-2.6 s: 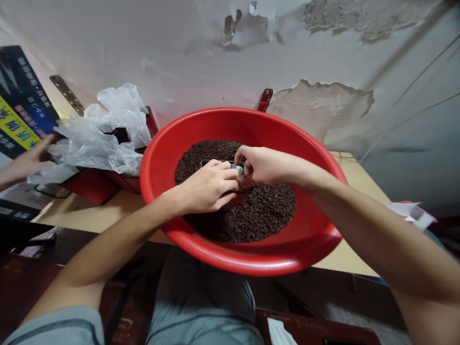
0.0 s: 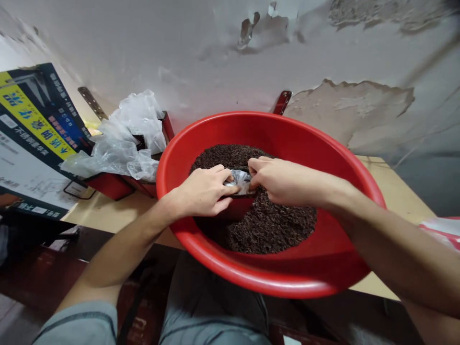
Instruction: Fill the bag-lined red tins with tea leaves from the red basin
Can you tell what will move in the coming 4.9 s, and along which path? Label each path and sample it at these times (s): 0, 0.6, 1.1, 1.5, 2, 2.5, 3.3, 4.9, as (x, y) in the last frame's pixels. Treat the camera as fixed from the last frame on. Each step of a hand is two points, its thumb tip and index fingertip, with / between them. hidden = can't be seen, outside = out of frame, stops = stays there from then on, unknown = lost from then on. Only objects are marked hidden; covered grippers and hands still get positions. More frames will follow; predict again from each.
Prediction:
red tin with plastic liner: (237, 192) (239, 195) (245, 197) (240, 197) (242, 199) (231, 200) (230, 201) (222, 198)
left hand: (229, 199)/(235, 191) (231, 199)/(239, 192) (240, 208)/(238, 202) (233, 201)/(241, 192) (233, 200)/(241, 192) (226, 202)/(236, 191) (224, 209)/(225, 201) (151, 230)/(168, 223)
right hand: (268, 188)/(256, 196) (276, 195)/(261, 205) (261, 214)/(278, 218) (245, 182)/(245, 168) (231, 184)/(236, 175) (233, 182)/(230, 174) (237, 195)/(233, 175) (230, 204)/(219, 170)

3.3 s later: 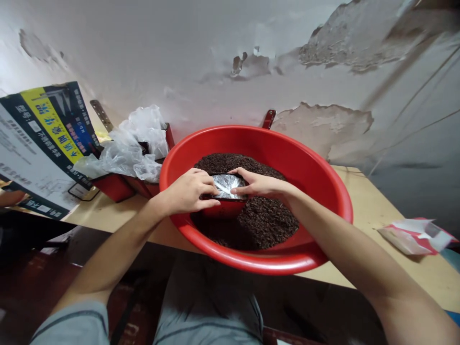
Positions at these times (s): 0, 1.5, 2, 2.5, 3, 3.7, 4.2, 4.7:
red tin with plastic liner: (224, 197) (214, 197) (213, 197) (214, 199) (225, 200) (215, 204) (221, 210) (218, 204)
black tin lid: hidden (145, 208) (141, 210) (141, 211) (228, 179) (221, 183) stops
left hand: (218, 202)/(220, 197) (152, 227)/(167, 222) (174, 214)/(168, 201) (152, 210)/(128, 196) (237, 183)/(225, 159) (233, 178)/(219, 167) (236, 184)/(231, 170) (228, 206)/(229, 168)
right hand: (230, 192)/(227, 177) (224, 201)/(215, 172) (224, 201)/(215, 173) (225, 198)/(216, 176) (235, 188)/(231, 170) (238, 167)/(228, 169) (231, 166)/(225, 176) (230, 168)/(218, 174)

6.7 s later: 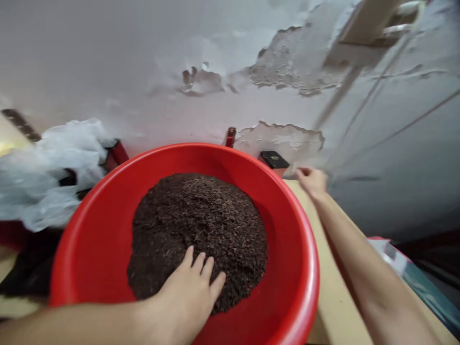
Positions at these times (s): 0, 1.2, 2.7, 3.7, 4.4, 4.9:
left hand: (210, 307)/(224, 276) (91, 259)/(81, 241) (96, 254)/(88, 242) (106, 197)/(113, 205) (75, 238)/(96, 222) (78, 221)/(96, 213)

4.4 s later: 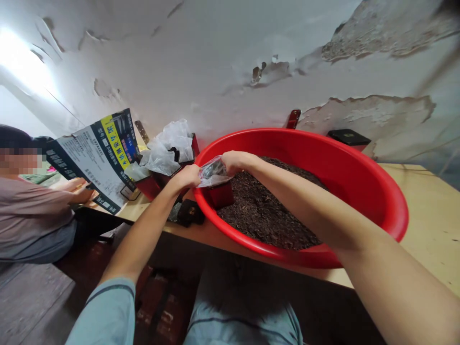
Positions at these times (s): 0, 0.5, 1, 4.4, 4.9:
red tin with plastic liner: (218, 190) (217, 188) (218, 191) (228, 184) (228, 183)
left hand: (197, 183)/(202, 178) (196, 174)/(203, 172) (197, 188)/(203, 184) (224, 168)/(224, 170) (221, 172)/(223, 174)
right hand: (233, 176)/(228, 172) (232, 178)/(219, 157) (231, 184)/(222, 177) (232, 167)/(229, 162) unknown

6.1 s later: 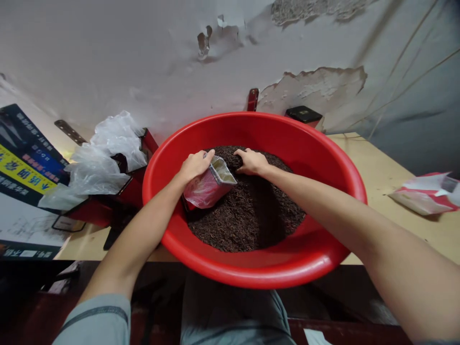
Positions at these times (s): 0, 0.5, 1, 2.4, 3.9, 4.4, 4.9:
red tin with plastic liner: (210, 185) (200, 185) (193, 187) hidden (197, 186) stops
left hand: (212, 151)/(207, 159) (194, 157)/(200, 159) (188, 156)/(184, 163) unknown
right hand: (235, 172)/(234, 154) (238, 167)/(232, 154) (203, 159)/(194, 145) (257, 201)/(248, 172) (174, 171)/(183, 149) (171, 171)/(174, 160) (230, 193)/(222, 160)

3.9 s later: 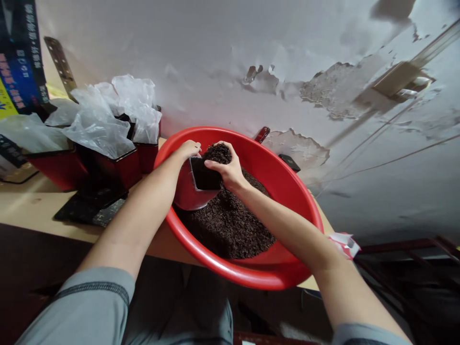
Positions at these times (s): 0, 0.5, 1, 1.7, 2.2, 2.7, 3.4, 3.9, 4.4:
right hand: (206, 162)/(215, 145) (201, 161)/(202, 151) (232, 200)/(232, 170) (223, 200)/(220, 179) (225, 194)/(218, 180) (229, 192)/(220, 177) (226, 161)/(227, 158) (201, 167)/(192, 159) (214, 142)/(209, 148)

